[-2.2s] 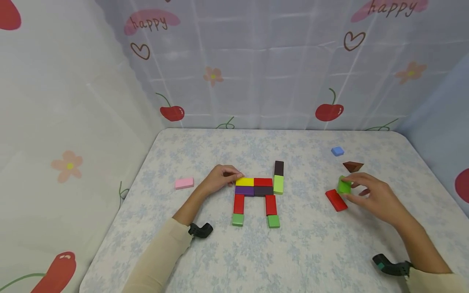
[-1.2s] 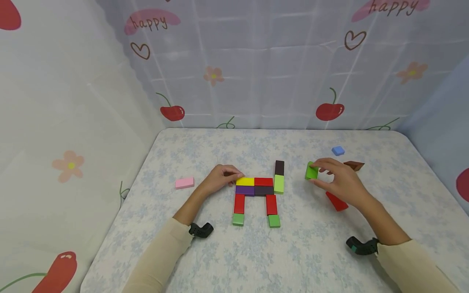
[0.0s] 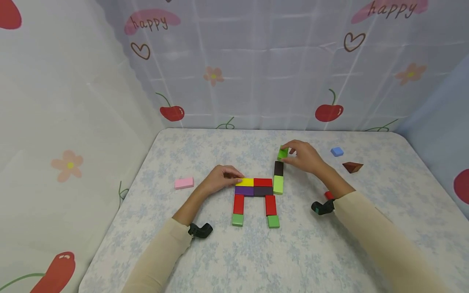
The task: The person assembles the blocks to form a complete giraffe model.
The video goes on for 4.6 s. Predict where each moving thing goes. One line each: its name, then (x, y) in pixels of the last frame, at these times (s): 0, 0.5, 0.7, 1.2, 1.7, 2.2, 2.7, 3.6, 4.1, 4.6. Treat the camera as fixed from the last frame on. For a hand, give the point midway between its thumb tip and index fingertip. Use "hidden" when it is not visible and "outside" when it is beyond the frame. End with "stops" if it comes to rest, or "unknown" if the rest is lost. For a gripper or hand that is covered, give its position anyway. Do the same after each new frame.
right hand: (284, 155) (283, 156) (284, 152) (287, 151) (283, 151) (282, 152) (282, 152) (316, 157) (335, 187) (340, 202)

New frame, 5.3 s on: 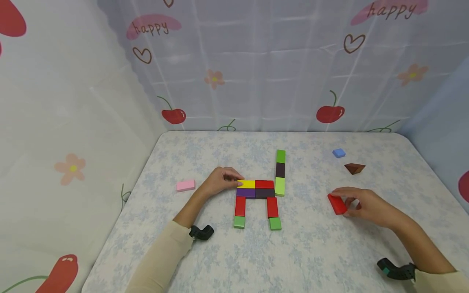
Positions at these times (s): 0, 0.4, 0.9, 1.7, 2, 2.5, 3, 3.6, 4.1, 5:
red rectangular block: (337, 203) (335, 200) (323, 176) (303, 150) (298, 146) (292, 145) (289, 143) (284, 140) (286, 142) (282, 144)
right hand: (340, 204) (339, 201) (327, 179) (307, 152) (301, 148) (295, 146) (292, 144) (286, 141) stops

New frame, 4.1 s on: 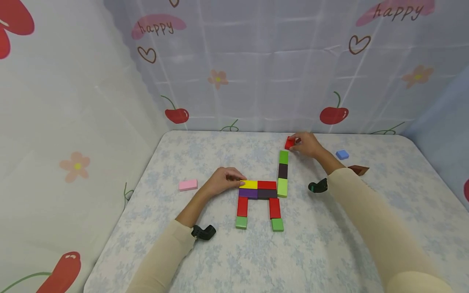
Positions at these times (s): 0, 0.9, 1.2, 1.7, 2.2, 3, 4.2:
small blue square block: (342, 155) (342, 155) (342, 155) (342, 155) (342, 154) (342, 154) (309, 147)
right hand: (292, 144) (290, 142) (289, 142) (289, 143) (316, 140) (347, 154) (314, 144)

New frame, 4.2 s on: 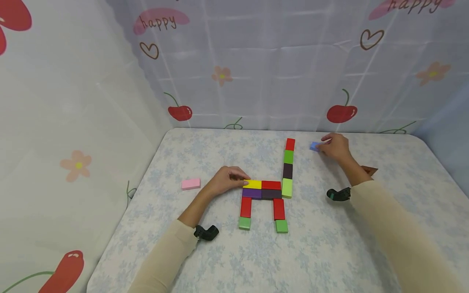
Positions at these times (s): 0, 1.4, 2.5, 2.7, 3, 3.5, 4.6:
small blue square block: (315, 146) (300, 142) (291, 136) stops
right hand: (320, 144) (303, 142) (295, 135) (294, 135) (296, 134) (310, 137) (369, 148)

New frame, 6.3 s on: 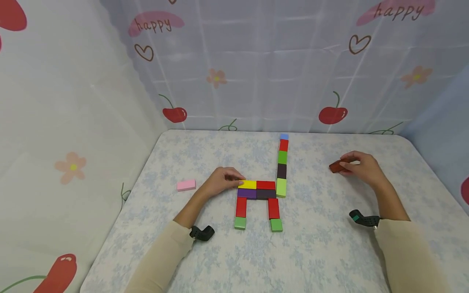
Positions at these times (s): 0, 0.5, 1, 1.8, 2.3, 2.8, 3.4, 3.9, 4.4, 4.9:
brown triangular block: (338, 166) (337, 172) (335, 169) (338, 170) (335, 166) (332, 159) (323, 149) (311, 135) (302, 132) (299, 138)
right hand: (343, 161) (338, 165) (340, 164) (339, 169) (339, 166) (336, 158) (328, 150) (316, 137) (306, 133) (304, 137)

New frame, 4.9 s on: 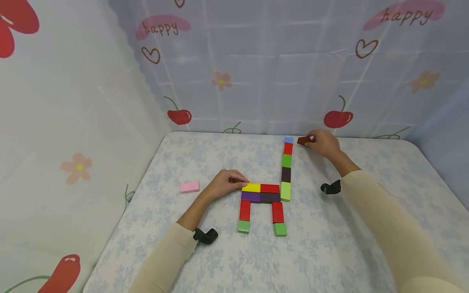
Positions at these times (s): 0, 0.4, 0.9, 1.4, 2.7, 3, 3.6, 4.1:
right hand: (309, 141) (310, 140) (307, 138) (305, 138) (312, 136) (309, 144) (301, 158) (296, 177)

